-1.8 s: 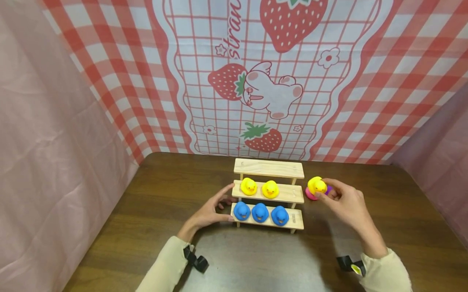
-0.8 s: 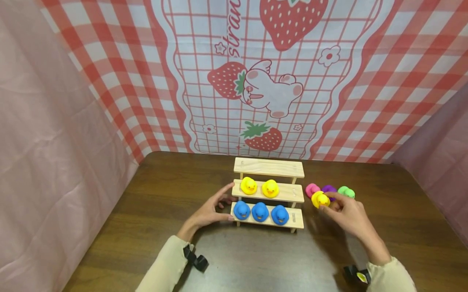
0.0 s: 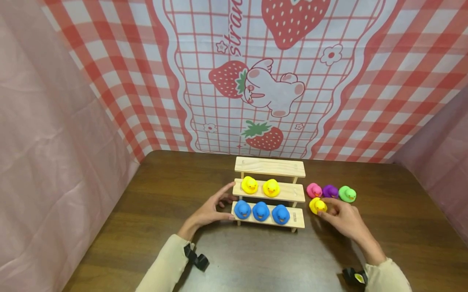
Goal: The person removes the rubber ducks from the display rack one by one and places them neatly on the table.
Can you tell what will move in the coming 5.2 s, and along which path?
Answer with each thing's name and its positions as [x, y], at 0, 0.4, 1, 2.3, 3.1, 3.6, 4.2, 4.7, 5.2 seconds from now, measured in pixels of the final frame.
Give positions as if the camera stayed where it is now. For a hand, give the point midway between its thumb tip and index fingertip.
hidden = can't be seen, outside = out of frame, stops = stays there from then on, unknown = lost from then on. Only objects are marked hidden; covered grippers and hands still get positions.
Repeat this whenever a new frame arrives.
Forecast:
right hand: [323, 205] [321, 206] [322, 205] [313, 186] [290, 185] [279, 185] stops

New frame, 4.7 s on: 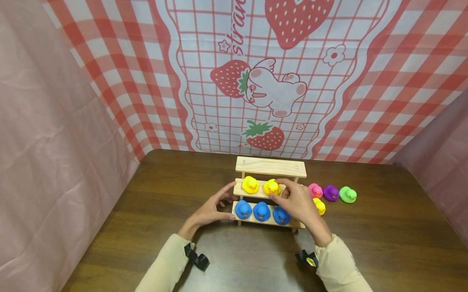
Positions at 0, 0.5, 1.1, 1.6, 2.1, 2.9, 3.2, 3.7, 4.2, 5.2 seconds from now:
yellow rubber duck: [272, 188] [275, 188] [284, 186] [297, 187] [313, 187] [332, 192] [335, 198] [338, 204] [337, 208] [334, 208]
right hand: [276, 188] [279, 188] [287, 186] [300, 187] [318, 187] [337, 193] [340, 198] [342, 205] [340, 207] [339, 208]

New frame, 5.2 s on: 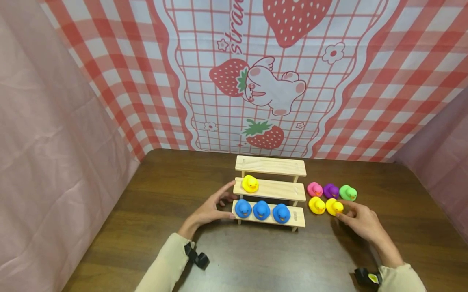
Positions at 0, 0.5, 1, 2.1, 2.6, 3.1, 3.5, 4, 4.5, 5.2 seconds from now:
yellow rubber duck: [250, 184] [250, 184] [250, 184] [250, 184] [250, 184] [250, 184] [250, 183] [250, 184] [254, 184] [262, 183]
right hand: [339, 207] [340, 202] [330, 188] [289, 175] [270, 177] [258, 180] [256, 183] [254, 183] [257, 182] [265, 182]

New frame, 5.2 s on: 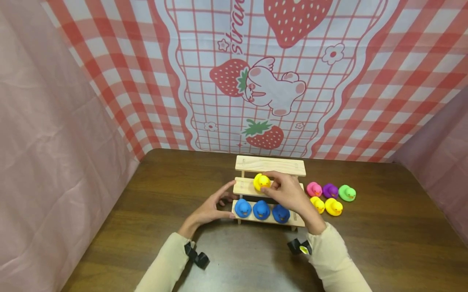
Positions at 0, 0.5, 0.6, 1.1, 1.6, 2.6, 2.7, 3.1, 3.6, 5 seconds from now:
yellow rubber duck: [262, 182] [272, 182] [274, 182] [285, 183] [298, 184] [331, 190] [334, 191] [345, 193] [353, 197] [353, 210]
right hand: [265, 181] [276, 182] [278, 182] [290, 183] [303, 184] [336, 189] [339, 190] [348, 192] [357, 195] [357, 208]

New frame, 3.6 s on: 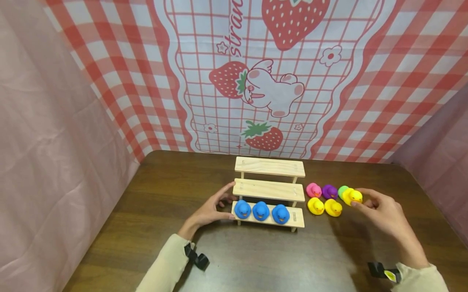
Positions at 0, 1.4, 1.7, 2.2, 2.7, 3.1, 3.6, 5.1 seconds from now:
yellow rubber duck: [352, 197] [352, 210] stops
right hand: [356, 196] [356, 209] [356, 209] [355, 209] [356, 205] [347, 201] [324, 200] [285, 213]

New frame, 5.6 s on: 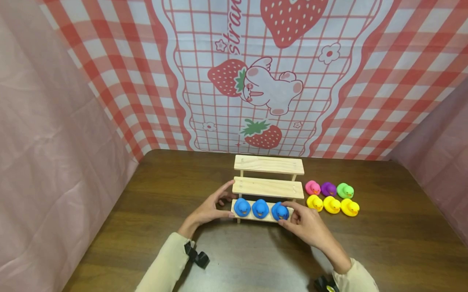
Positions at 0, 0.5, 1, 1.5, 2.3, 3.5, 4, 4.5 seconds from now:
blue rubber duck: [280, 212] [280, 212] [283, 211] [295, 208] [320, 206] [321, 218] [320, 221] [318, 221]
right hand: [283, 212] [283, 212] [286, 212] [298, 209] [323, 208] [324, 216] [322, 220] [322, 220]

